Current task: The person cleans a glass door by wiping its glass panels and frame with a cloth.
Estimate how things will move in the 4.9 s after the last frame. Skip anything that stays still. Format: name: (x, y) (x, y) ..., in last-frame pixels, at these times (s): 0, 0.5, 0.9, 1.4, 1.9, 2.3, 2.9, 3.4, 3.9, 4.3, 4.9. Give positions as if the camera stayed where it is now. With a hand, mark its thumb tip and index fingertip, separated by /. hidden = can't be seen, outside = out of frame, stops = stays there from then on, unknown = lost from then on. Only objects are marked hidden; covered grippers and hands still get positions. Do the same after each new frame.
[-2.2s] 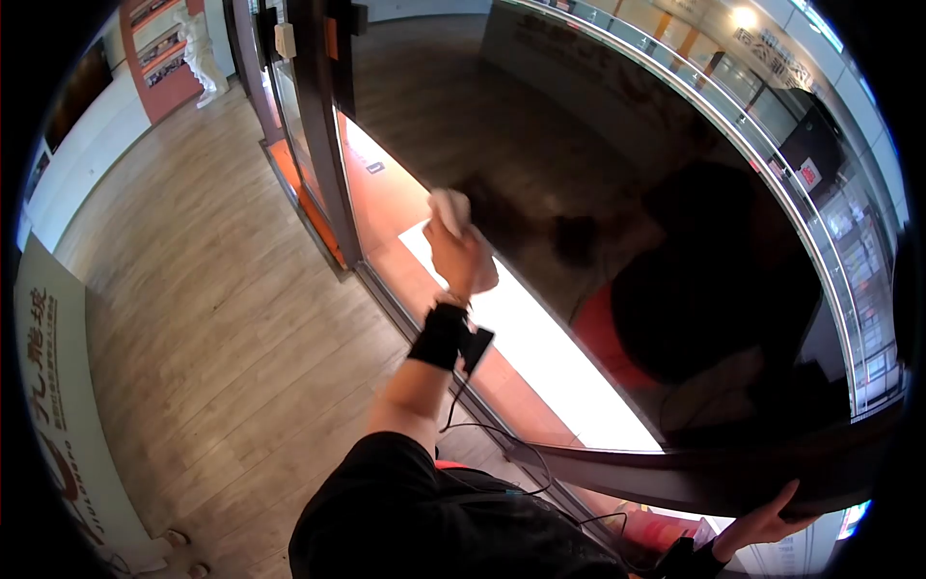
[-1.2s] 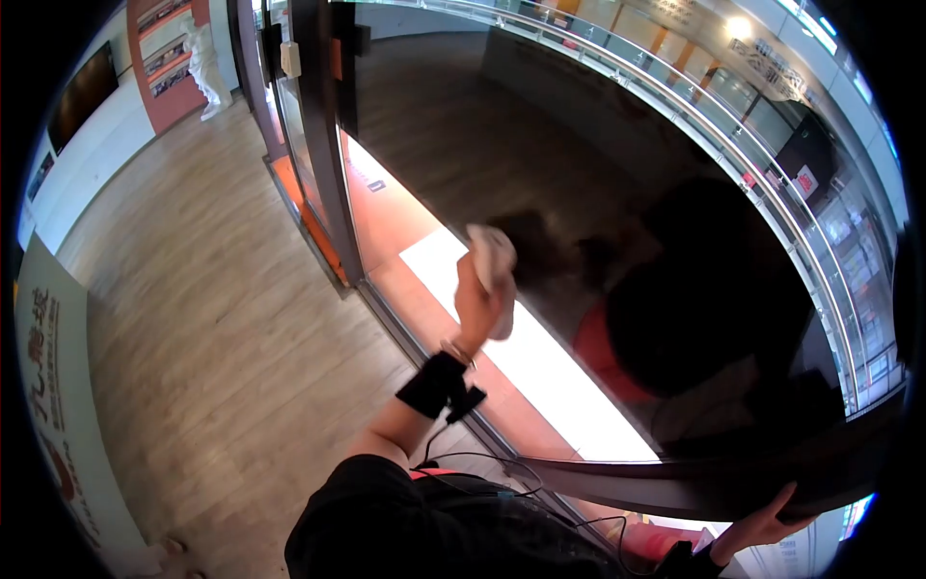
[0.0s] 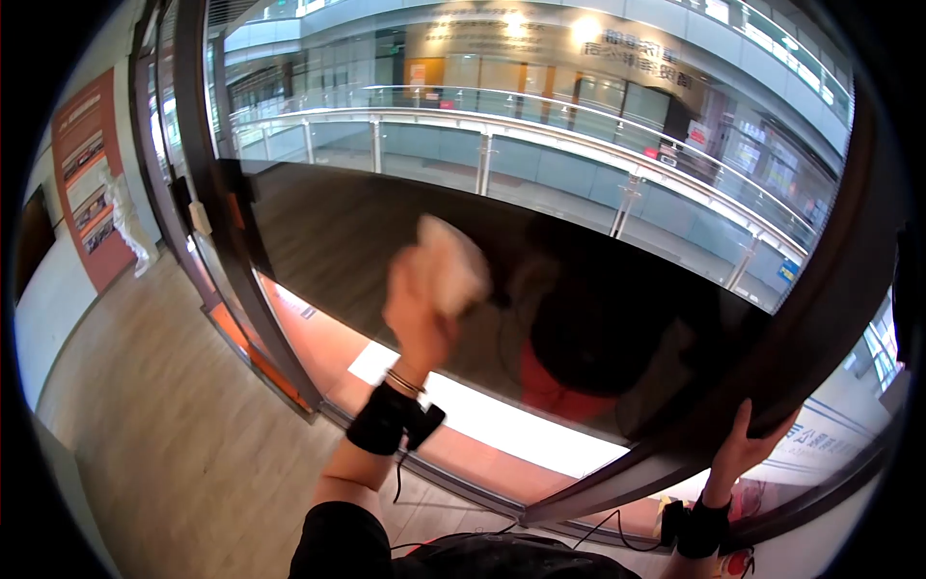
folded whitish cleaning cloth: (449, 269) (583, 317) (614, 331) (669, 196) (737, 319) (766, 303) (792, 14) (844, 161) (836, 211) outside outside
left hand: (446, 292)/(437, 249) (566, 323)/(601, 284) (595, 342)/(638, 318) (645, 225)/(694, 177) (731, 317)/(766, 291) (767, 327)/(794, 312) unknown

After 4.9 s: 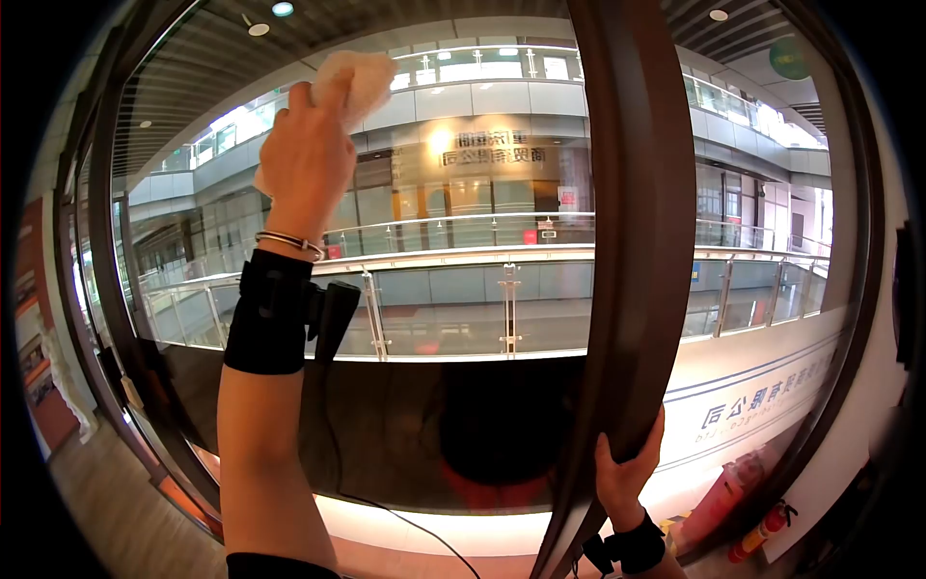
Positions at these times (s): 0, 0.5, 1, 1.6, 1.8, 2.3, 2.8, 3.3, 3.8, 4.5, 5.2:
folded whitish cleaning cloth: (342, 98) (433, 190) (526, 64) (534, 381) (498, 457) (531, 471) outside (525, 565) (515, 546) (349, 516) (257, 476)
left hand: (346, 144)/(365, 83) (396, 215)/(434, 164) (510, 79)/(545, 45) (539, 399)/(575, 373) (501, 461)/(533, 444) (534, 484)/(558, 462) (472, 576)/(472, 569) (521, 555)/(525, 549) (504, 528)/(521, 525) (334, 506)/(331, 500) (259, 475)/(233, 463)
right hand: (605, 439)/(655, 399) (605, 438)/(656, 400) (604, 440)/(654, 401) (600, 433)/(652, 397) (597, 432)/(652, 397) (594, 428)/(660, 397) (599, 424)/(666, 396) (595, 427)/(657, 396) (593, 428)/(659, 398) (605, 423)/(664, 398) (619, 417)/(669, 404)

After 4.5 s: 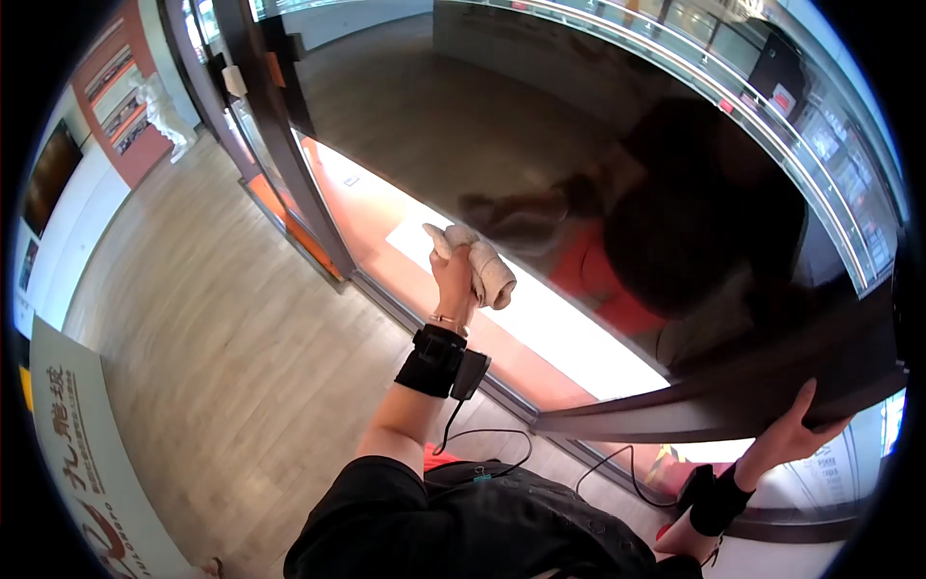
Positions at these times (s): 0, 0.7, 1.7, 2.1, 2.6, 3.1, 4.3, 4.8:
folded whitish cleaning cloth: (477, 265) (378, 179) (271, 78) (292, 118) (258, 89) (238, 20) hidden hidden
left hand: (466, 246)/(465, 236) (381, 178)/(350, 158) (270, 73)/(250, 71) (294, 114)/(284, 103) (244, 101)/(269, 92) (209, 43)/(195, 30) (220, 17)/(201, 4) (224, 9)/(203, 0)
right hand: (815, 376)/(846, 404) (820, 380)/(836, 408) (816, 383)/(829, 428) (645, 170)/(706, 182) (241, 122)/(266, 73) (248, 29)/(237, 18) unknown

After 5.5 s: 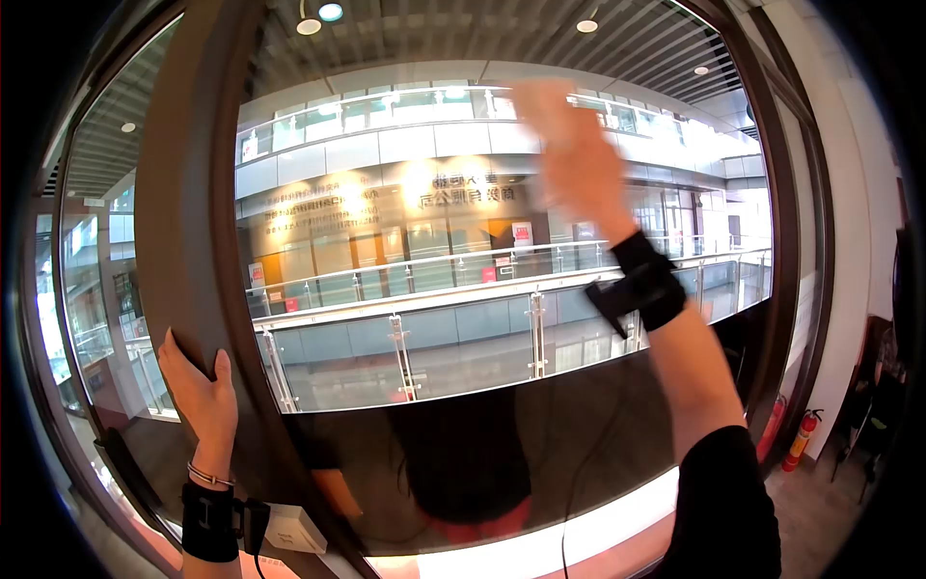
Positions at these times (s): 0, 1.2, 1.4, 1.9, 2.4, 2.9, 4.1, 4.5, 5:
folded whitish cleaning cloth: (547, 123) (394, 466) (314, 302) (379, 520) (351, 499) (365, 532) hidden hidden hidden
right hand: (547, 160)/(561, 131) (410, 470)/(371, 461) (354, 331)/(319, 300) (383, 531)/(369, 523) (361, 516)/(337, 505) (375, 545)/(357, 534) unknown

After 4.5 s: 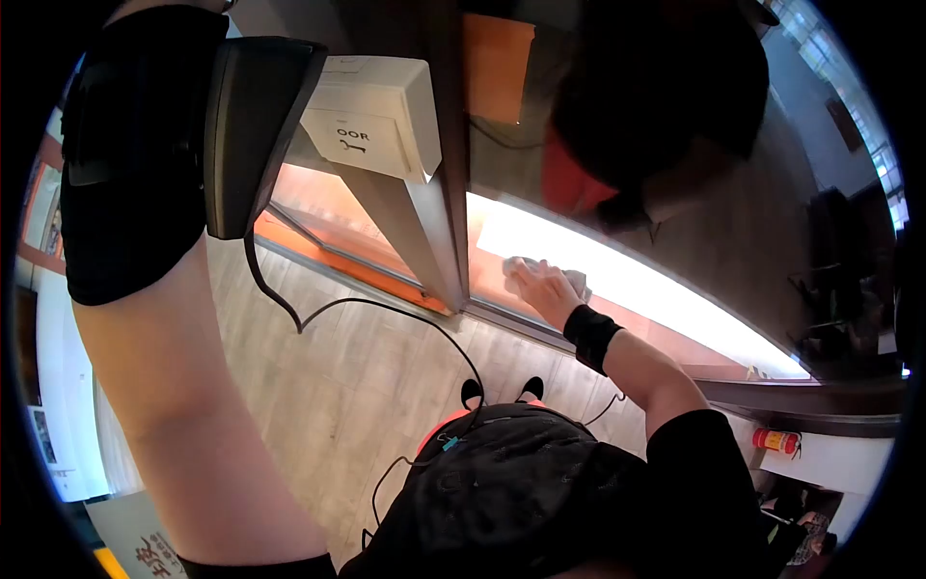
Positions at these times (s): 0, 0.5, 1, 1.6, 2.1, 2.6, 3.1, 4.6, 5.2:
folded whitish cleaning cloth: hidden hidden (530, 265) (564, 313) (324, 312) (213, 123) (192, 133) (161, 133) (127, 101)

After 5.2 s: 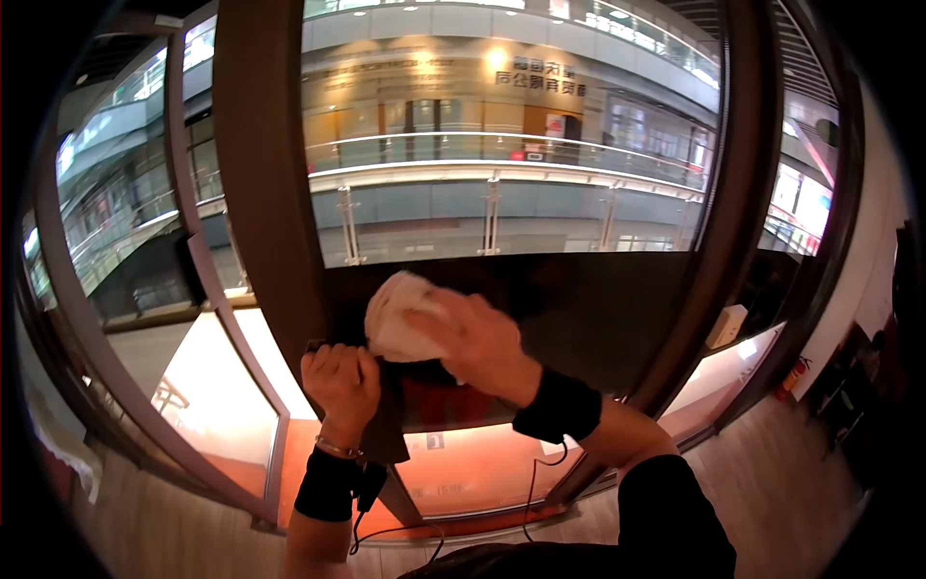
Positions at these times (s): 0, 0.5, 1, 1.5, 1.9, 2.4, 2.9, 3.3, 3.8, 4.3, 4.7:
folded whitish cleaning cloth: (408, 318) (541, 201) (707, 172) (447, 138) (719, 111) (422, 152) outside (393, 1) outside outside (303, 116)
right hand: (446, 338)/(415, 309) (549, 242)/(568, 192) (703, 179)/(730, 167) (481, 185)/(455, 117) (711, 121)/(740, 102) (463, 180)/(425, 129) outside (435, 42)/outside (600, 5)/outside outside (345, 148)/(299, 114)

